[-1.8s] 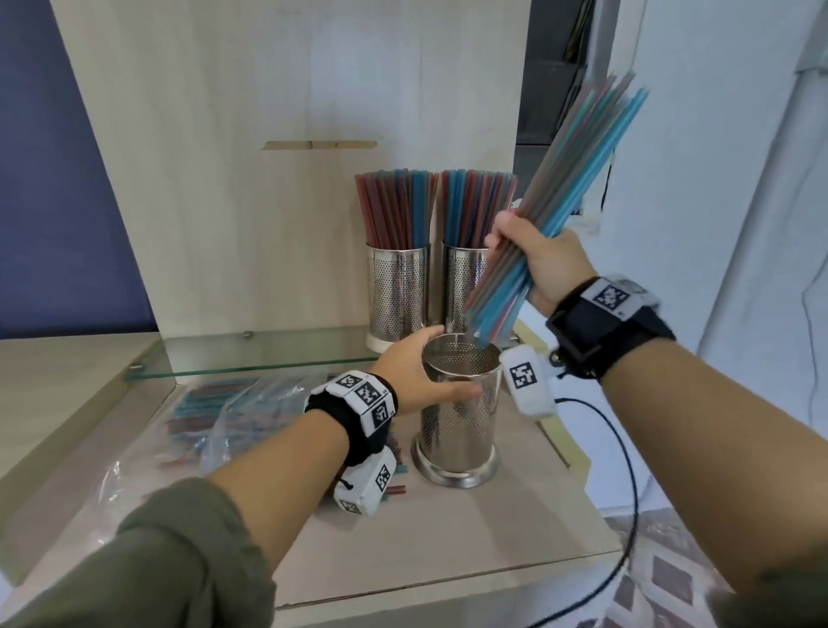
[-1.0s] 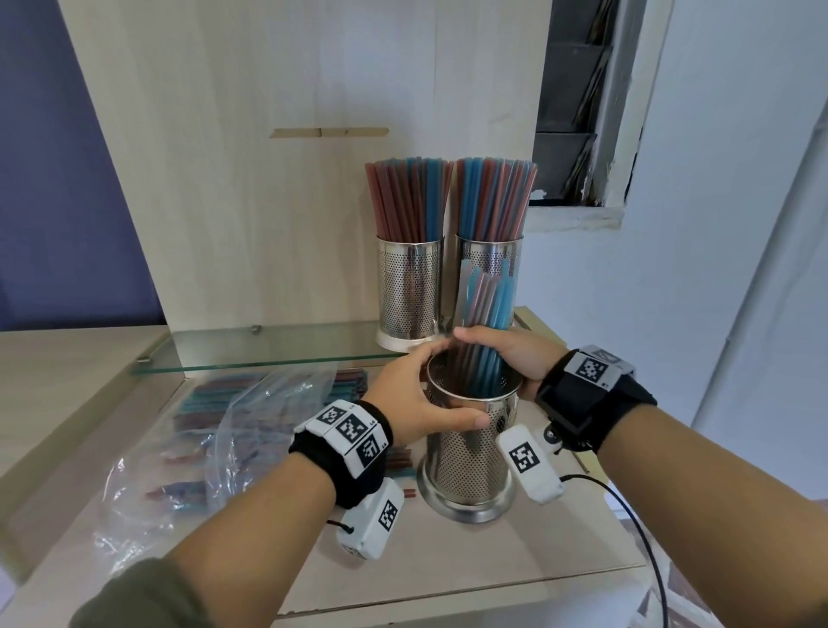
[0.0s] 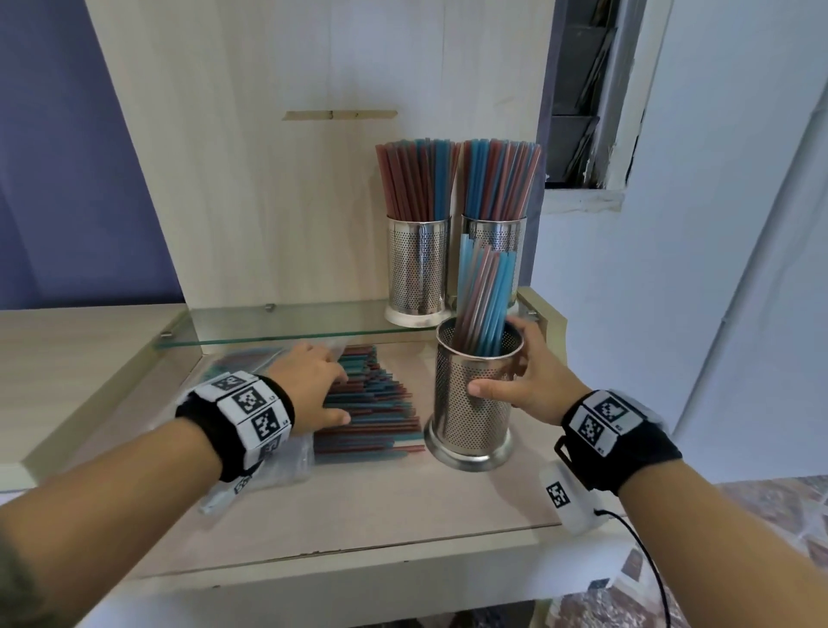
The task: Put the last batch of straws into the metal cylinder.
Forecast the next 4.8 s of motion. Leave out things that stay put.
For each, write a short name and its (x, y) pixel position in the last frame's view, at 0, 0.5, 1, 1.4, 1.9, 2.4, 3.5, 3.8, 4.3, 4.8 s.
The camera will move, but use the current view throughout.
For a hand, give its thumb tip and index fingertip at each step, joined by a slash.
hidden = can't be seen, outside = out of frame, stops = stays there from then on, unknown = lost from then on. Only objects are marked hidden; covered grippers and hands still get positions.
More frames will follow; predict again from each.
bundle of mostly red and some blue straws: hidden hidden (370, 409) (372, 331) (323, 293) (394, 331) (467, 385) (476, 388) (471, 390) (412, 350)
left hand: (358, 410)/(349, 370) (352, 456)/(344, 412) (367, 430)/(364, 409) (379, 353)/(373, 337) (348, 270)/(349, 281) (422, 308)/(422, 311) (349, 436)/(357, 401) (359, 436)/(357, 415) (380, 356)/(379, 355) (399, 306)/(409, 277)
right hand: (468, 390)/(492, 317) (461, 380)/(489, 312) (465, 380)/(492, 312) (465, 380)/(491, 312) (465, 373)/(515, 297) (370, 395)/(379, 388) (435, 386)/(435, 388) (442, 391)/(441, 396) (436, 396)/(436, 401) (369, 386)/(382, 370)

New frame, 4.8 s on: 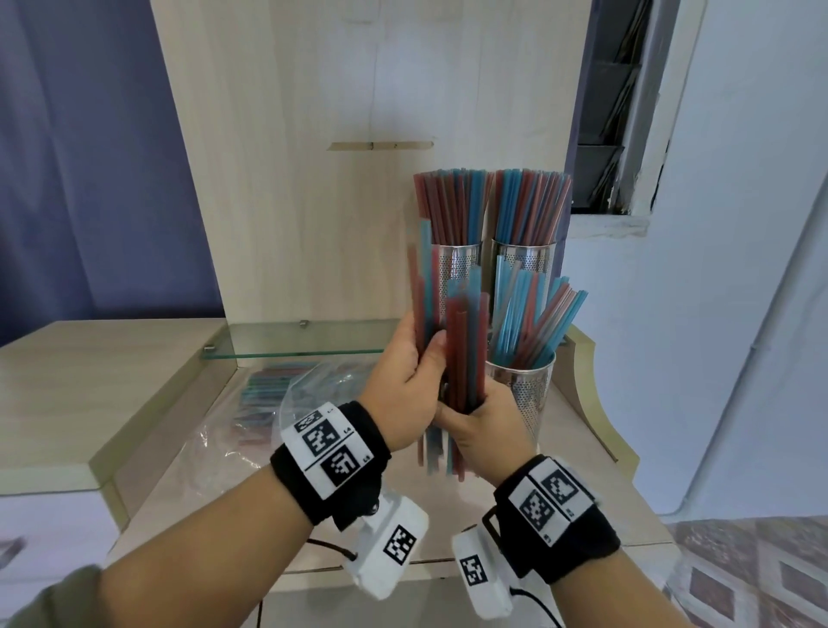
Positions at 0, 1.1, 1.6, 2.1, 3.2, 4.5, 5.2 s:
bundle of mostly red and some blue straws: (455, 369) (638, 262) (554, 265) (512, 327) hidden hidden hidden
bundle of mostly blue and some red straws: hidden hidden hidden hidden hidden (394, 411) (376, 318)
left hand: (446, 327)/(453, 299) (498, 373)/(475, 319) (539, 395)/(491, 328) (535, 399)/(494, 334) (393, 442)/(399, 380) (391, 427)/(386, 413) (408, 292)/(398, 289)
right hand: (413, 402)/(425, 387) (551, 292)/(559, 279) (503, 287)/(507, 279) (484, 299)/(519, 274) (484, 404)/(530, 339) stops

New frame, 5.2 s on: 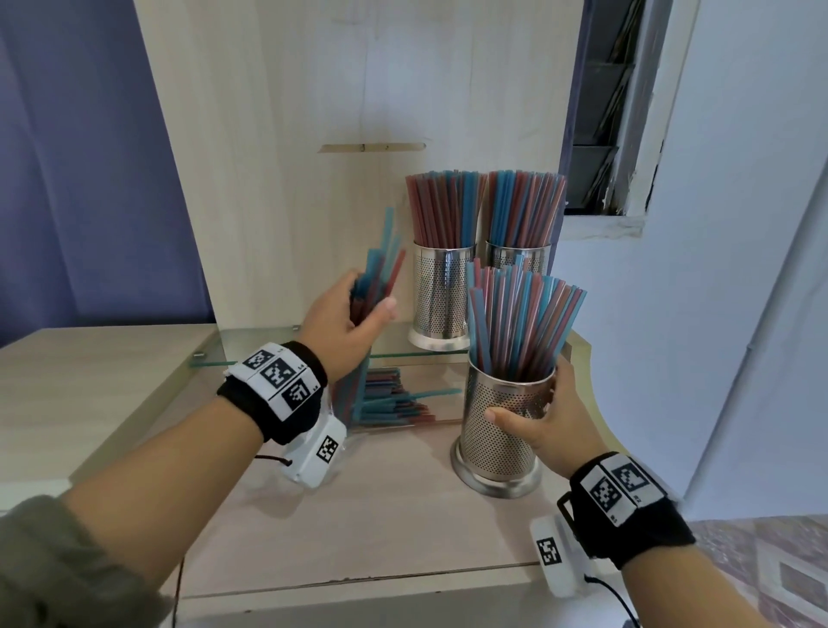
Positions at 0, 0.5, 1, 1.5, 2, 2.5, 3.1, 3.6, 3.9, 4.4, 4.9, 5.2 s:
bundle of mostly blue and some red straws: (366, 324) (388, 305) (446, 377) (491, 390) (500, 393) (500, 397) (493, 395) (445, 375) (441, 375) (438, 385) (469, 386) (459, 387)
left hand: (399, 297)/(389, 294) (419, 274)/(408, 263) (459, 335)/(446, 289) (400, 448)/(404, 394) (395, 424)/(397, 416) (393, 379)/(387, 373) (427, 311)/(420, 293) (425, 288)/(425, 276) (430, 308)/(433, 295) (417, 253)/(423, 207) (403, 367)/(411, 383) (414, 372)/(431, 364)
right hand: (483, 413)/(530, 345) (433, 391)/(503, 305) (410, 413)/(414, 412) (449, 408)/(456, 409) (457, 411)/(460, 413) (458, 408)/(462, 414) (447, 408)/(454, 411) (394, 399)/(409, 366) (394, 407)/(407, 373) (401, 403)/(412, 391) (425, 395)/(434, 376) (416, 402)/(422, 368)

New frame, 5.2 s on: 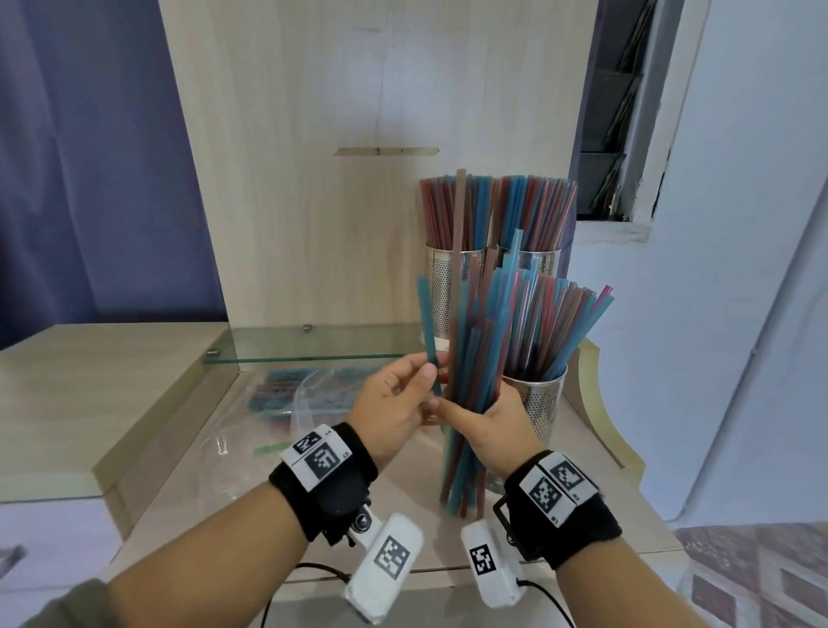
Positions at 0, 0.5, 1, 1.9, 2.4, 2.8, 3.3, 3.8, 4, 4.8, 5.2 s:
perforated metal cylinder: (533, 417) (533, 417) (533, 417) (533, 417) (533, 417) (527, 429) (514, 427) (514, 430) stops
bundle of mostly blue and some red straws: (475, 386) (469, 385) (476, 390) (501, 422) (630, 328) (614, 249) (539, 313) (537, 321) (529, 322) hidden hidden
left hand: (432, 370)/(448, 362) (452, 341)/(458, 326) (507, 244)/(529, 230) (539, 331)/(560, 339) (504, 366)/(478, 295) (550, 408)/(508, 324) (542, 407)/(485, 323) (538, 409)/(482, 329) stops
right hand: (432, 400)/(438, 367) (431, 395)/(437, 367) (434, 427)/(441, 406) (458, 429)/(471, 413) (581, 321)/(589, 300) (571, 231)/(581, 216) (501, 313)/(511, 297) (524, 291)/(583, 241) (535, 263)/(581, 210) (507, 280)/(504, 242) (502, 303)/(542, 230)

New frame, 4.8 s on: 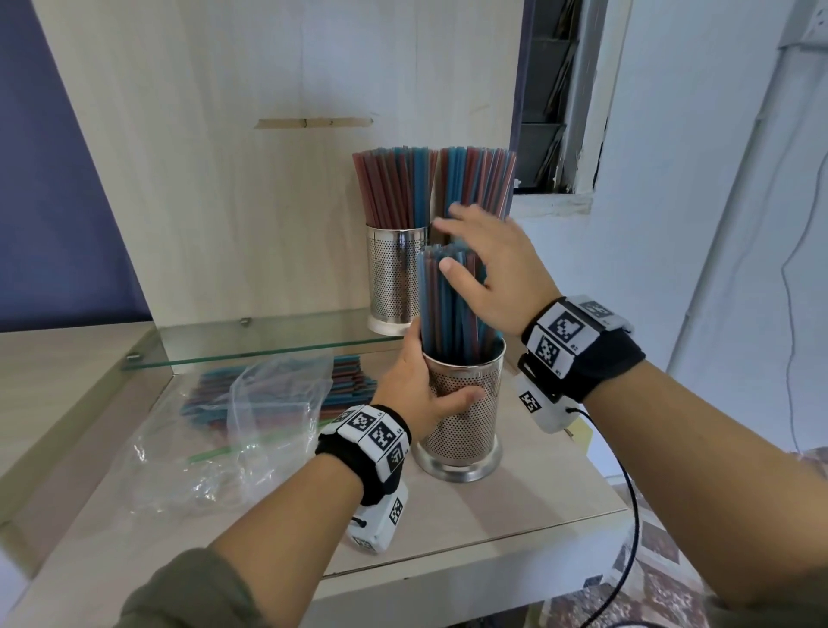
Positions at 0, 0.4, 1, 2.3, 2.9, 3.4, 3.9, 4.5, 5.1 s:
perforated metal cylinder: (461, 414) (460, 417) (465, 408) (469, 393) (470, 383) stops
bundle of red, blue and green straws: hidden hidden hidden hidden hidden (312, 422) (326, 413) (297, 415) (338, 408)
left hand: (481, 390)/(426, 311) (480, 393)/(429, 312) (391, 400)/(366, 342) (299, 498)/(296, 410) (284, 499)/(280, 402) (278, 495)/(271, 394) (277, 489)/(268, 389) (278, 488)/(267, 388) (299, 444)/(296, 363)
right hand: (444, 257)/(440, 217) (439, 283)/(478, 203) (446, 376)/(471, 324) (451, 362)/(496, 316) (318, 445)/(325, 405) (314, 457)/(328, 417) (351, 434)/(347, 402) (302, 434)/(296, 398) (363, 427)/(353, 389)

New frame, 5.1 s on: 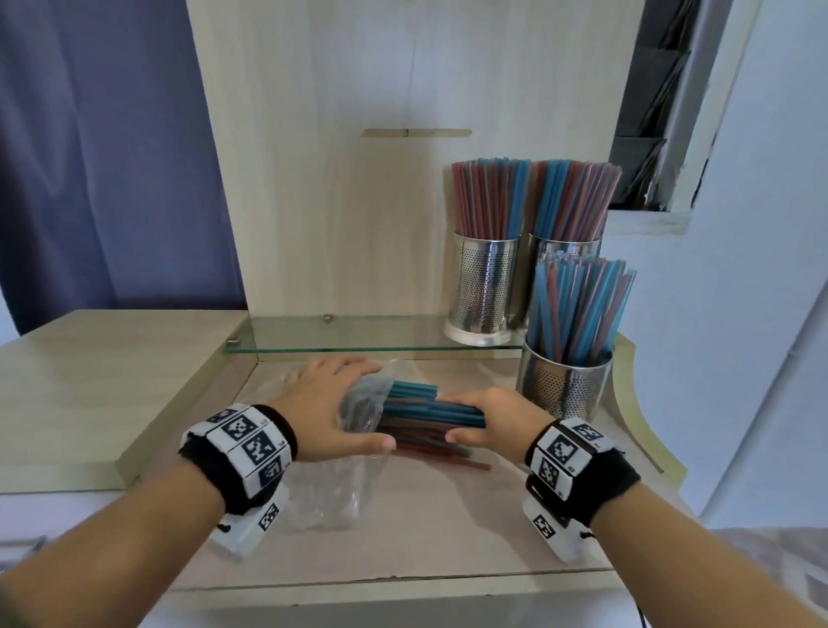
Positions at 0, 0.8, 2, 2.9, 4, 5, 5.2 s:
bundle of red, blue and green straws: (420, 412) (427, 397) (432, 290) (528, 369) (549, 364) (510, 358) (502, 358)
left hand: (397, 444)/(385, 363) (436, 409)/(434, 385) (474, 286)/(490, 305) (563, 264)/(572, 222) (431, 408)/(426, 397) (495, 292)/(498, 291) (492, 297)/(494, 281)
right hand: (445, 434)/(435, 394) (565, 393)/(573, 364) (524, 382)/(568, 319) (489, 396)/(487, 383) (512, 378)/(516, 374) (467, 386)/(465, 368) (467, 402)/(469, 374)

